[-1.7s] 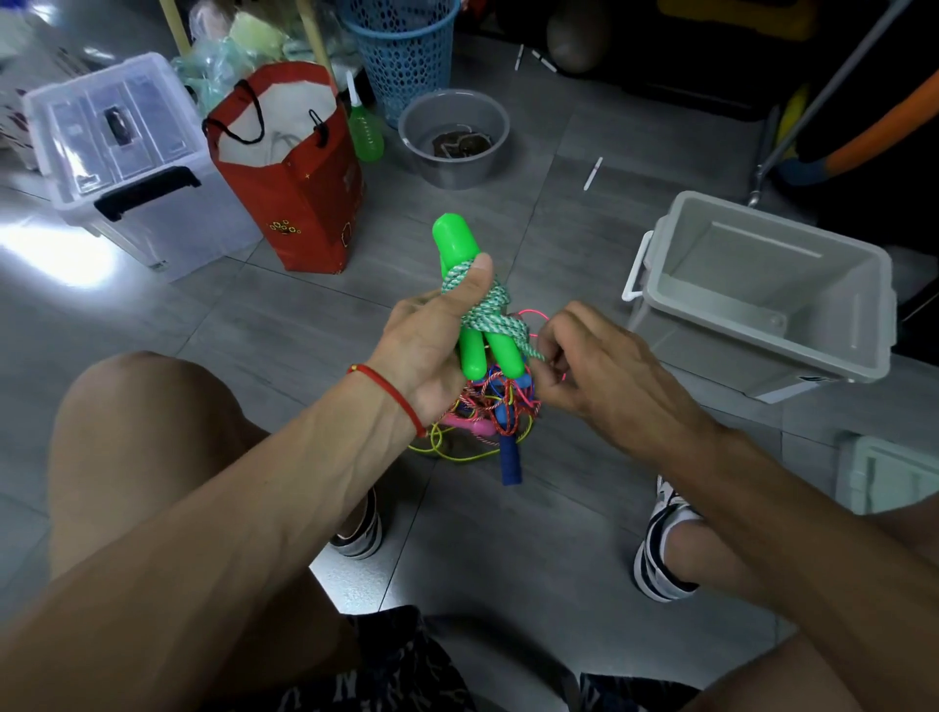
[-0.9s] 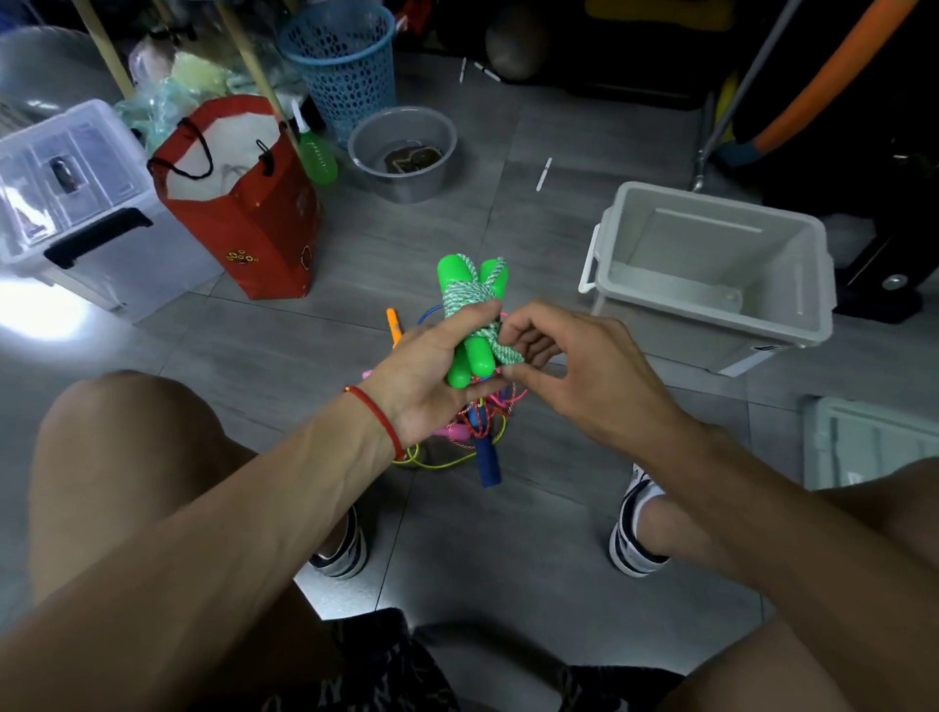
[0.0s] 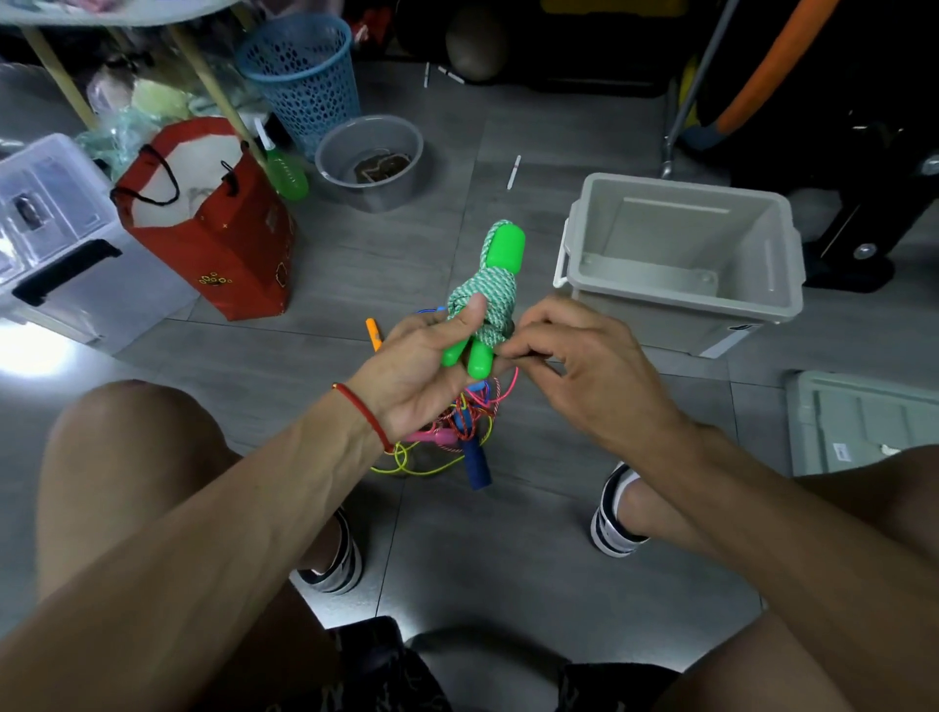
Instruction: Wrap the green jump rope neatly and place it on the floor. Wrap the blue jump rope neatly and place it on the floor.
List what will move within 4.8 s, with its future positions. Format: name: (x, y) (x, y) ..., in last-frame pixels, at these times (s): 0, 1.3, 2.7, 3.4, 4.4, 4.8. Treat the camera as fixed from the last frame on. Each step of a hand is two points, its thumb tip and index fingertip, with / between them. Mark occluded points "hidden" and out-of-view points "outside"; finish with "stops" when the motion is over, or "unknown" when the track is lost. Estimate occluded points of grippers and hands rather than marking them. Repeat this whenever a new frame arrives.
green jump rope: (486, 298) (750, 448) (713, 423) stops
blue-handled jump rope with red cord: (475, 460) (475, 460) (475, 460) (471, 385) (396, 403) (397, 401)
tangled bunch of multicolored jump ropes: (448, 418) (448, 418) (448, 418) (448, 418) (392, 412) (389, 400)
left hand: (484, 304)/(502, 323) (716, 346)/(725, 336) (360, 359)/(362, 344) (418, 355)/(408, 383) (361, 406)/(358, 438) (361, 484)/(372, 476)
right hand: (512, 353)/(506, 346) (753, 447)/(756, 451) (469, 422)/(471, 422) (464, 399)/(462, 370) (379, 384)/(392, 379) (361, 325)/(376, 345)

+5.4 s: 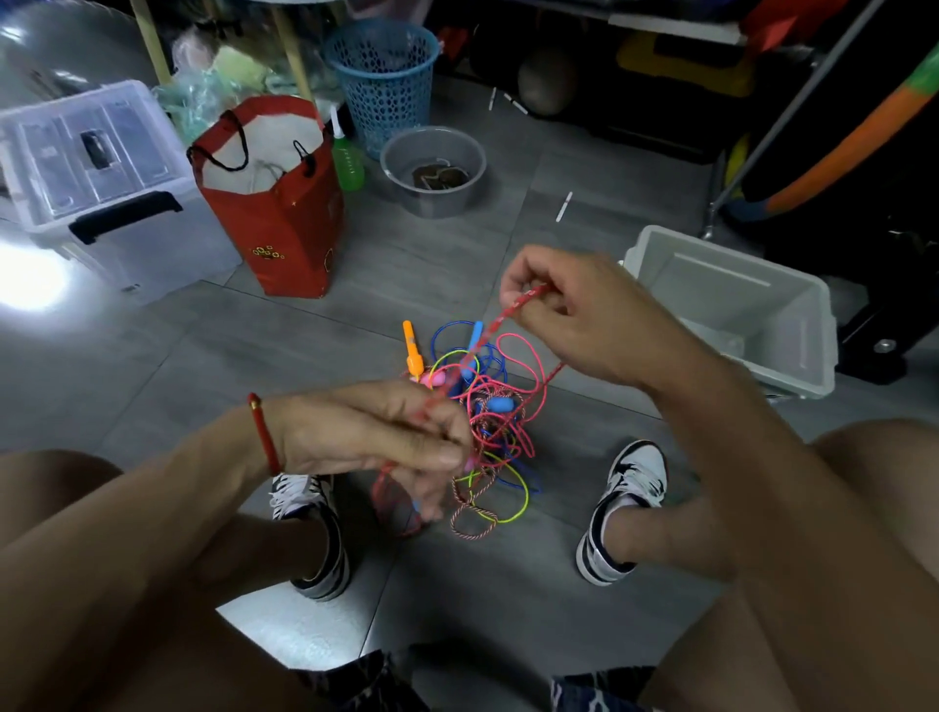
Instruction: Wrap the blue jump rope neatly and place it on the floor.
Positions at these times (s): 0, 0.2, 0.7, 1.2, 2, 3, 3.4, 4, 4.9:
blue-handled jump rope with red cord: (455, 385) (443, 429) (453, 446) (479, 426) (478, 418) (463, 442) (465, 436) (467, 470) (452, 475)
left hand: (456, 467)/(452, 473) (475, 365)/(462, 395) (490, 392)/(496, 414) (497, 353)/(509, 384) (471, 415)/(441, 376) (520, 429)/(514, 372) (430, 452)/(428, 473) (431, 487)/(431, 506) (494, 417)/(497, 392)
right hand: (514, 301)/(509, 300) (498, 357)/(480, 355) (486, 390)/(485, 389) (529, 327)/(528, 353) (583, 396)/(592, 414) (502, 400)/(517, 401) (554, 392)/(556, 399) (555, 447)/(582, 440) (490, 374)/(502, 385)

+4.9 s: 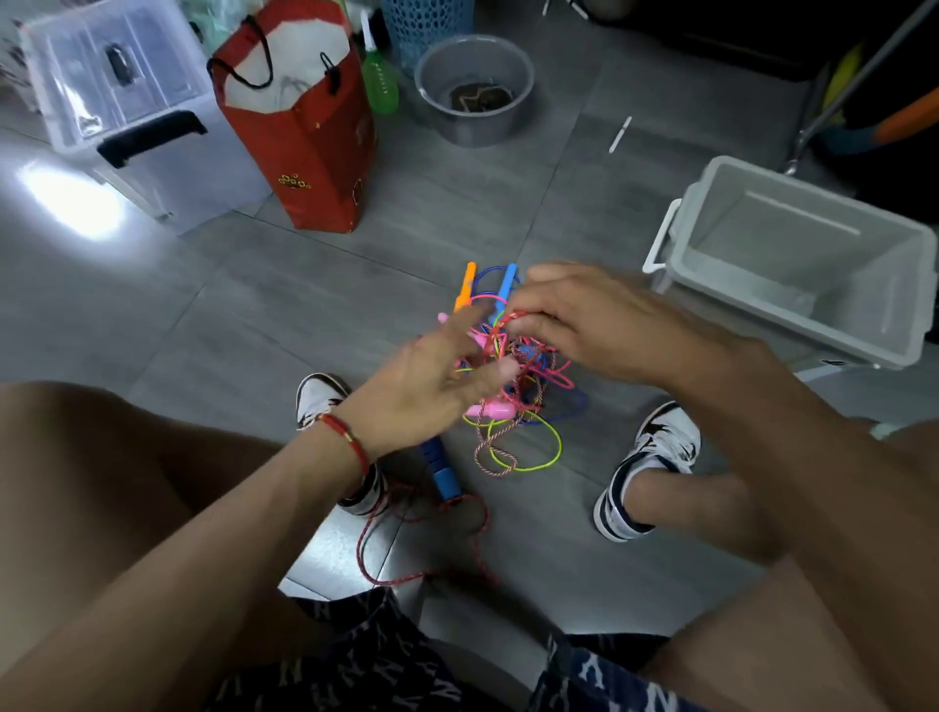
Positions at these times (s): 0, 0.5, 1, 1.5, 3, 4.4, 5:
blue-handled jump rope with red cord: (462, 426) (459, 347) (487, 333) (504, 252) (505, 209) (514, 216) (512, 220)
tangled bunch of multicolored jump ropes: (506, 367) (480, 360) (474, 354) (502, 253) (515, 227) (509, 212) (503, 216)
left hand: (508, 369)/(514, 341) (394, 379)/(375, 342) (435, 111)/(437, 166) (471, 213)/(443, 161) (458, 97)/(477, 115) (512, 121)/(477, 105) (500, 173)/(481, 113)
right hand: (507, 321)/(521, 334) (543, 236)/(542, 266) (531, 267)/(536, 289) (523, 101)/(564, 127) (541, 151)/(545, 163) (523, 154)/(516, 130) (503, 157)/(508, 146)

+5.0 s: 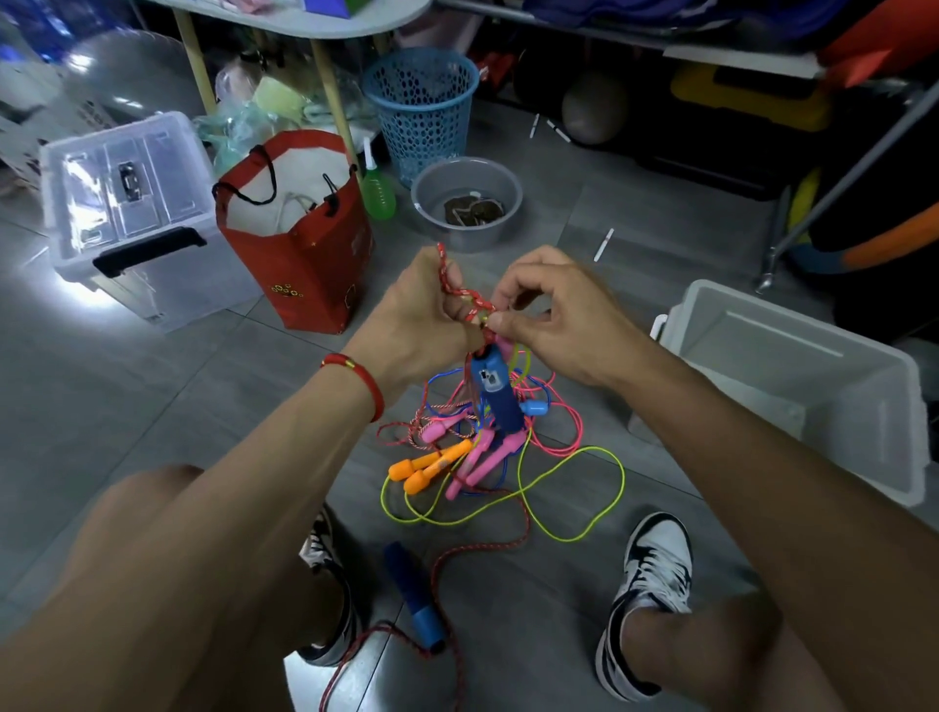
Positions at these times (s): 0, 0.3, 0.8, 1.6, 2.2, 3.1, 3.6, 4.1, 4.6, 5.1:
blue-handled jump rope with red cord: (496, 386) (518, 371) (505, 347) (514, 298) (558, 365) (561, 317) (546, 315) (561, 303) (547, 288) (550, 289)
tangled bunch of multicolored jump ropes: (481, 437) (475, 442) (479, 440) (485, 428) (476, 441) (492, 442) (496, 439) (506, 444) (501, 437) (496, 436)
left hand: (484, 339)/(465, 287) (481, 363)/(468, 318) (498, 342)/(492, 298) (474, 300)/(461, 256) (550, 377)/(552, 321) (558, 343)/(536, 318) (526, 335)/(508, 308) (501, 329)/(529, 264) (485, 328)/(467, 288) (470, 339)/(451, 308)
right hand: (487, 324)/(492, 316) (495, 303)/(504, 303) (524, 269)/(525, 267) (545, 256)/(537, 267) (549, 219)/(543, 240) (585, 222)/(575, 240) (589, 228)/(576, 247) (621, 262)/(626, 266) (538, 285)/(561, 274) (573, 253)/(582, 259)

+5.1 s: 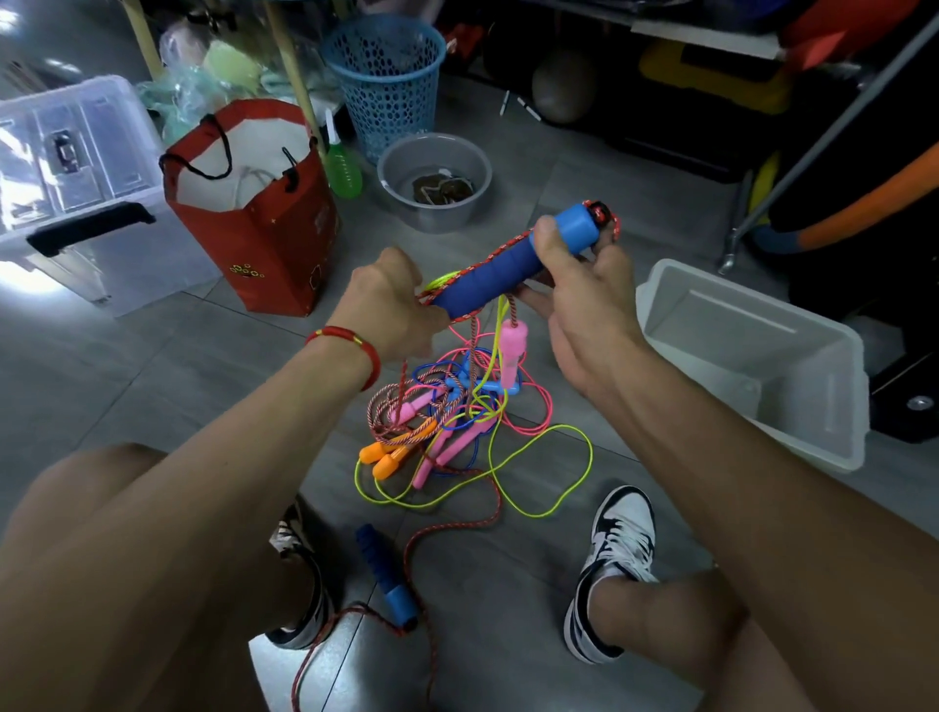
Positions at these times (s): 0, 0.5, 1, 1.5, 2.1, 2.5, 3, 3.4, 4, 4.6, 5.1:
blue-handled jump rope with red cord: (514, 264) (529, 254) (563, 298) (498, 321) (457, 407) (485, 376) (473, 406) (553, 412) (492, 537) (464, 531) (466, 540)
tangled bunch of multicolored jump ropes: (462, 414) (450, 408) (449, 429) stops
left hand: (435, 316)/(414, 285) (429, 296)/(424, 306) (419, 306)/(431, 314) (448, 238)/(454, 267) (430, 343)/(447, 333) (487, 388)/(482, 360) (446, 362)/(459, 354) (413, 341)/(422, 323) (409, 411)/(408, 362) (372, 589)/(397, 551) (408, 561)/(387, 546)
right hand: (535, 227)/(544, 232) (585, 212)/(567, 218) (605, 322)/(608, 291) (474, 337)/(491, 368) (512, 265)/(497, 275) (513, 260)/(491, 276) (571, 257)/(555, 277) (580, 267)/(570, 294) (561, 403)/(541, 420) (519, 511)/(519, 509) (499, 544)/(509, 536)

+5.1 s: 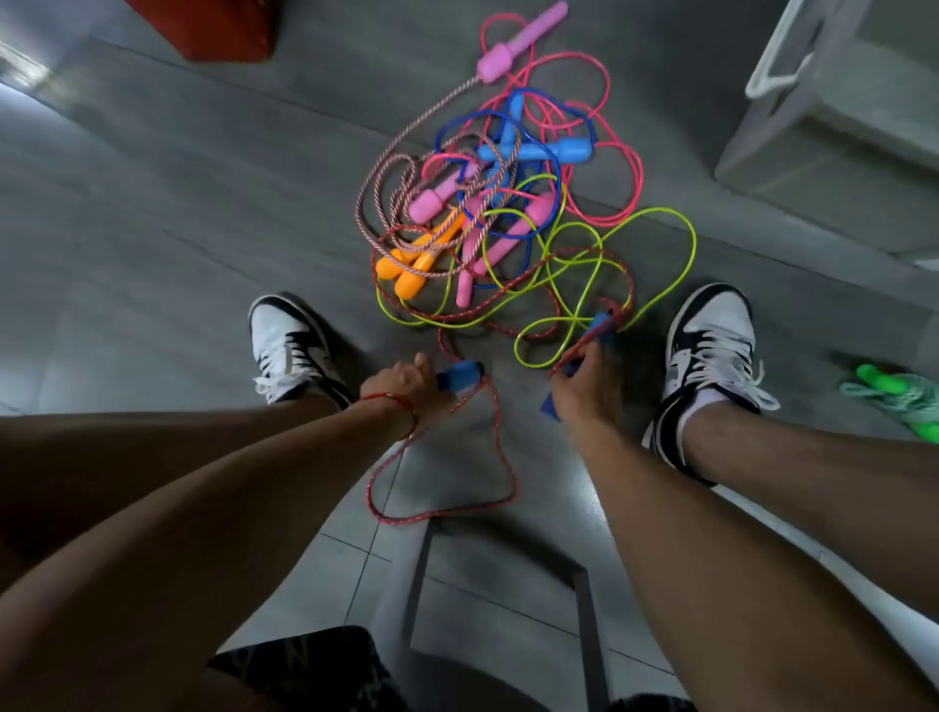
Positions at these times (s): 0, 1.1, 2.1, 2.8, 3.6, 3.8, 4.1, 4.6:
blue-handled jump rope with red cord: (516, 367) (494, 359) (659, 24) (604, 32) hidden hidden outside (486, 309)
left hand: (449, 391)/(424, 374) (523, 423)/(518, 330) (668, 192)/(706, 162) (588, 280)/(650, 229) unknown
right hand: (557, 369)/(571, 360) (596, 224)/(487, 267) unknown

